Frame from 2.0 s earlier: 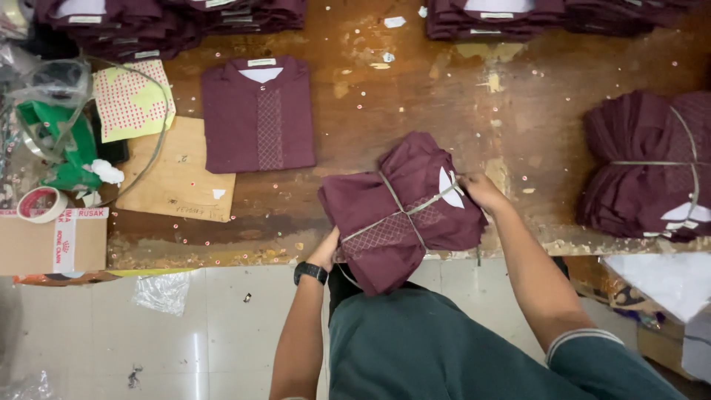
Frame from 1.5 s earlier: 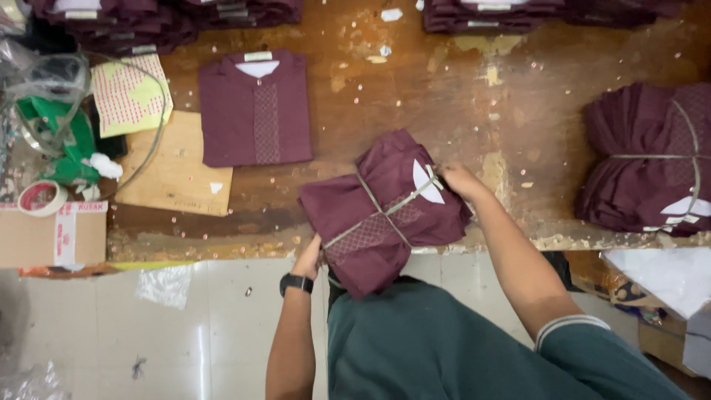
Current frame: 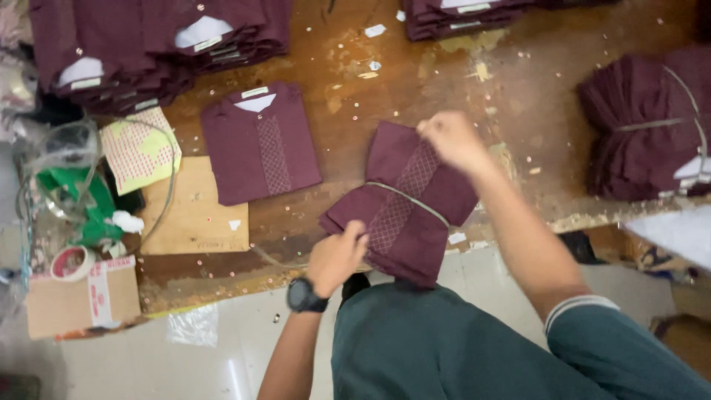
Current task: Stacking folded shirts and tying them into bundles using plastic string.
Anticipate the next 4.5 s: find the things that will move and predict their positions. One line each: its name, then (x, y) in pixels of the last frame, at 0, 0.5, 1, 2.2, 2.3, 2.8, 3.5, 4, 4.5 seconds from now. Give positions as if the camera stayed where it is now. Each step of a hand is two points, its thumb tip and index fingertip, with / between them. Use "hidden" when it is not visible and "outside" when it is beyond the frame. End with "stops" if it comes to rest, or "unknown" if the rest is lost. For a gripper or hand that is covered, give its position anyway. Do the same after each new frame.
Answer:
left hand: (369, 240)/(363, 236) (400, 198)/(392, 209) (391, 203)/(390, 214) (401, 207)/(387, 214) (401, 206)/(387, 214) (404, 210)/(403, 197) (410, 205)/(411, 201) (412, 205)/(408, 204) (401, 209)/(402, 206)
right hand: (420, 130)/(422, 134) (384, 243)/(387, 218) (406, 192)/(400, 202) (410, 205)/(410, 202) (410, 204)/(410, 201) (413, 201)/(411, 199) (410, 227)/(410, 211) (406, 213)/(414, 206) (407, 212)/(412, 214)

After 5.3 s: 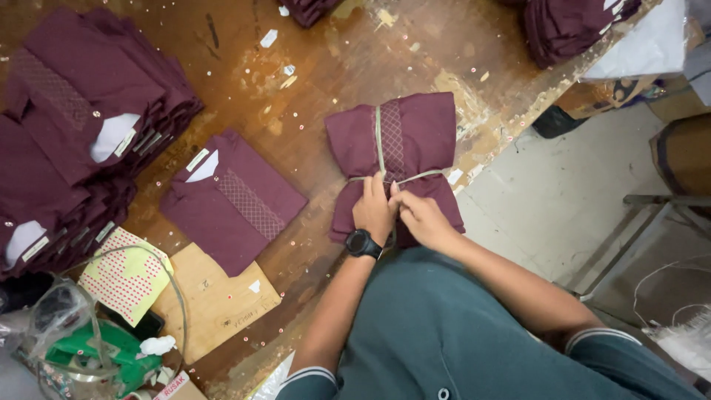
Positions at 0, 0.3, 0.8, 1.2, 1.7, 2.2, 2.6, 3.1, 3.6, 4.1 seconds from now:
grey-green plastic string: (389, 182) (389, 181) (393, 162) (398, 168) (400, 172) (397, 167) (397, 165) (395, 168) (399, 170) (398, 175)
left hand: (393, 184)/(382, 174) (394, 189)/(385, 197) (405, 177)/(400, 178) (414, 174)/(401, 175) (407, 166)/(405, 172) (395, 154)/(414, 140) (394, 158)/(408, 148) (396, 158)/(402, 147) (405, 134)/(408, 127) (401, 131)/(405, 122)
right hand: (402, 210)/(388, 203) (402, 163)/(389, 156) (383, 123)/(366, 117) (421, 159)/(408, 146) (403, 176)/(396, 172) (440, 141)/(429, 160) (388, 173)/(391, 161) (385, 171)/(391, 168) (408, 178)/(406, 169) (404, 219)/(401, 216)

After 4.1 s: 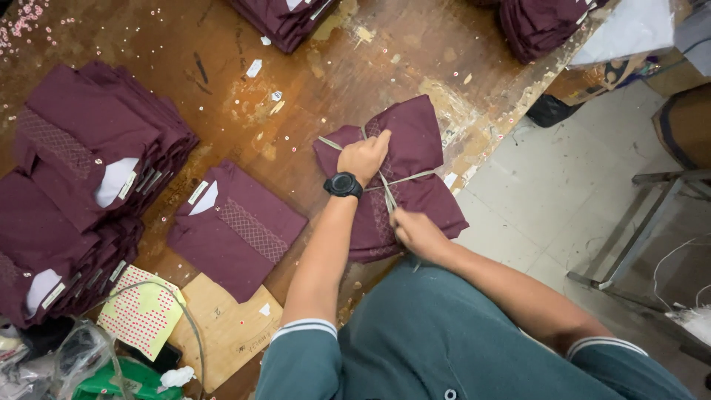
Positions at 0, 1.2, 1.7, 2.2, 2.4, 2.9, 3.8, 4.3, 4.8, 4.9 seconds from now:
bundle of folded maroon shirts: (390, 181) (390, 181) (390, 181) (390, 181) (390, 181) (390, 181) (390, 181) (381, 196) (365, 171) (363, 171)
grey-green plastic string: (387, 186) (376, 193) (373, 187) (372, 188) (373, 188) (377, 190) (384, 196) (380, 193) (374, 165) (372, 168)
left hand: (385, 143)/(387, 134) (371, 186)/(374, 189) (369, 188)/(369, 190) (369, 193)/(367, 190) (369, 194)/(364, 197) (370, 194)/(369, 192) (359, 187)/(357, 188) (330, 184)/(334, 195) (307, 201)/(323, 189) (318, 206)/(329, 199)
right hand: (398, 228)/(395, 226) (406, 84)/(388, 80) (376, 191)/(370, 183) (374, 189)/(368, 186) (375, 188)/(371, 184) (378, 202)/(382, 193) (413, 208)/(417, 210) (409, 147)/(411, 155) (431, 170)/(413, 163) (427, 175)/(416, 167)

